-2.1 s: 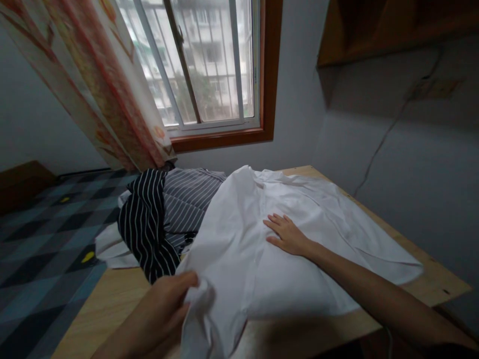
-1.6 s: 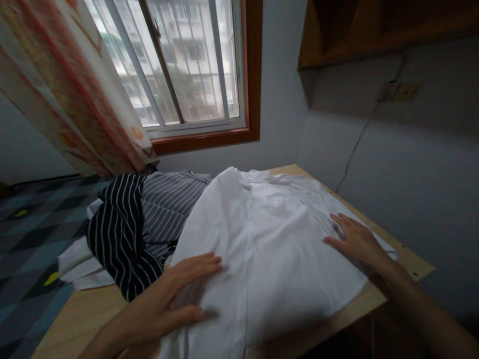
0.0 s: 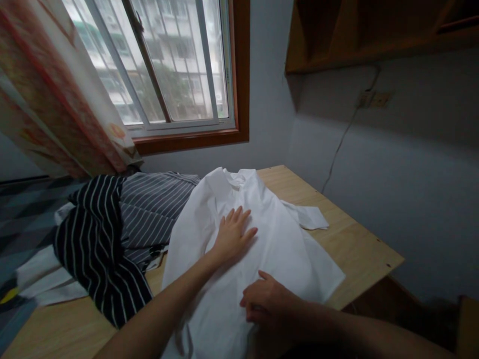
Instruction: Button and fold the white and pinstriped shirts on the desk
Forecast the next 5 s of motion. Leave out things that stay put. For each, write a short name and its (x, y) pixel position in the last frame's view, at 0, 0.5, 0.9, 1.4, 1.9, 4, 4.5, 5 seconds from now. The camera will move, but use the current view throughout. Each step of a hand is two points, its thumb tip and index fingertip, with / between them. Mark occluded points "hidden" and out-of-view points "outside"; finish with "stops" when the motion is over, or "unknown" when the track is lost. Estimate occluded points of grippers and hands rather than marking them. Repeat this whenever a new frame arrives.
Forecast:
right hand: (248, 319)/(248, 319) (284, 209)/(282, 206) (325, 181)/(328, 180) (247, 201)/(246, 189) (255, 201)/(258, 204) (241, 200)/(242, 190) (254, 228)/(252, 212) (221, 195)/(226, 190)

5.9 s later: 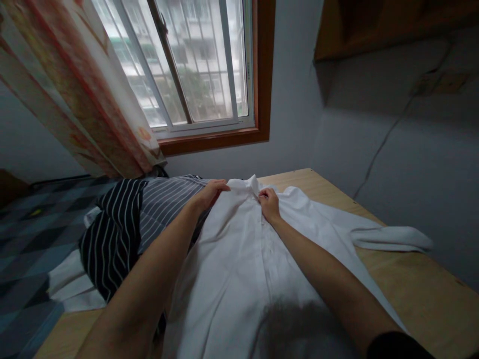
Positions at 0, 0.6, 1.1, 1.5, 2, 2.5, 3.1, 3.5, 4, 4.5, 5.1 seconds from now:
white button-up shirt: (266, 261) (268, 263) (265, 266) (255, 265) (257, 264) (254, 261) (260, 264) stops
left hand: (229, 190)/(223, 190) (205, 201)/(201, 196) (201, 200)/(205, 186) (146, 167)/(138, 173) (242, 212)/(246, 206) (244, 214)/(241, 210) (247, 211)/(247, 206) (248, 208)/(250, 206) (246, 208)/(246, 208) (247, 205)/(245, 207) (248, 205)/(248, 207)
right hand: (262, 197)/(260, 197) (268, 194)/(266, 196) (268, 192)/(265, 193) (239, 212)/(232, 205) (262, 210)/(261, 198) (247, 208)/(252, 203) (255, 211)/(257, 207) (256, 202)/(255, 204) (251, 207)/(250, 208) (253, 203)/(253, 205) (252, 203)/(252, 205)

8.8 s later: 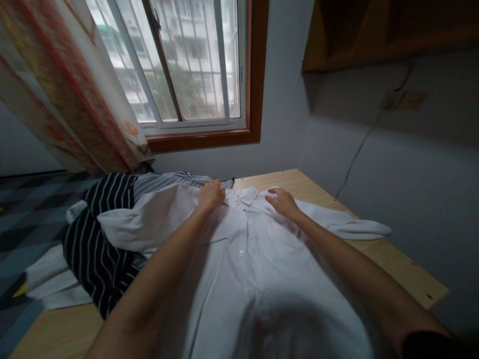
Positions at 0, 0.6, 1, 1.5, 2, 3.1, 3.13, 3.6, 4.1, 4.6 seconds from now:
white button-up shirt: (253, 264) (249, 253) (250, 249) (249, 248) (250, 244) (257, 256) stops
left hand: (223, 190)/(221, 185) (224, 194)/(221, 194) (226, 190)/(226, 190) (227, 184)/(225, 179) (221, 174)/(220, 175) unknown
right hand: (266, 197)/(267, 192) (256, 193)/(257, 192) (261, 178)/(262, 181) (258, 179)/(261, 180) (265, 166)/(265, 170) (289, 208)/(289, 197) (294, 204)/(294, 195) (322, 202)/(322, 200) (315, 193)/(317, 195) (332, 215)/(326, 208)

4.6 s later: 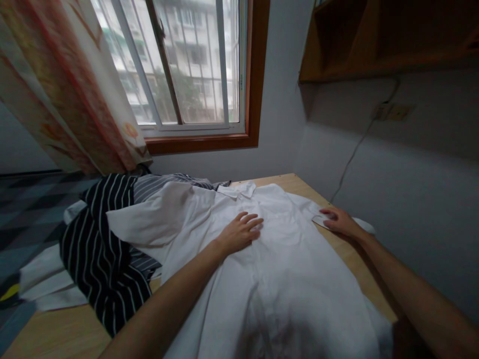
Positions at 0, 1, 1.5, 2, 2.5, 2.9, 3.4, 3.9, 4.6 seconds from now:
left hand: (252, 237)/(261, 233) (244, 241)/(256, 235) (234, 217)/(237, 214) (241, 216)/(242, 216) (242, 211)/(242, 212) (243, 212)/(243, 212) (243, 213)/(244, 215) (244, 211)/(245, 218) (241, 213)/(244, 213)
right hand: (326, 218)/(321, 212) (274, 205)/(274, 200) (245, 219)/(247, 217) (248, 212)/(248, 213) (248, 209)/(246, 211) (247, 212)/(246, 213) (248, 211)/(247, 215) (246, 214)/(246, 215) (247, 216)/(246, 217)

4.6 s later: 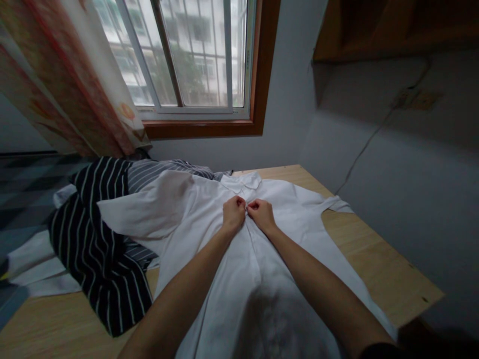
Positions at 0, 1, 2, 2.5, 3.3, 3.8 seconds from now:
left hand: (242, 204)/(246, 205) (242, 205)/(244, 203) (243, 206)/(247, 198) (243, 200)/(245, 193) (251, 225)/(252, 226) (251, 225)/(251, 227)
right hand: (248, 208)/(247, 209) (249, 206)/(248, 209) (258, 207)/(262, 196) (250, 214)/(256, 206) (256, 226)/(258, 221) (260, 223)/(259, 225)

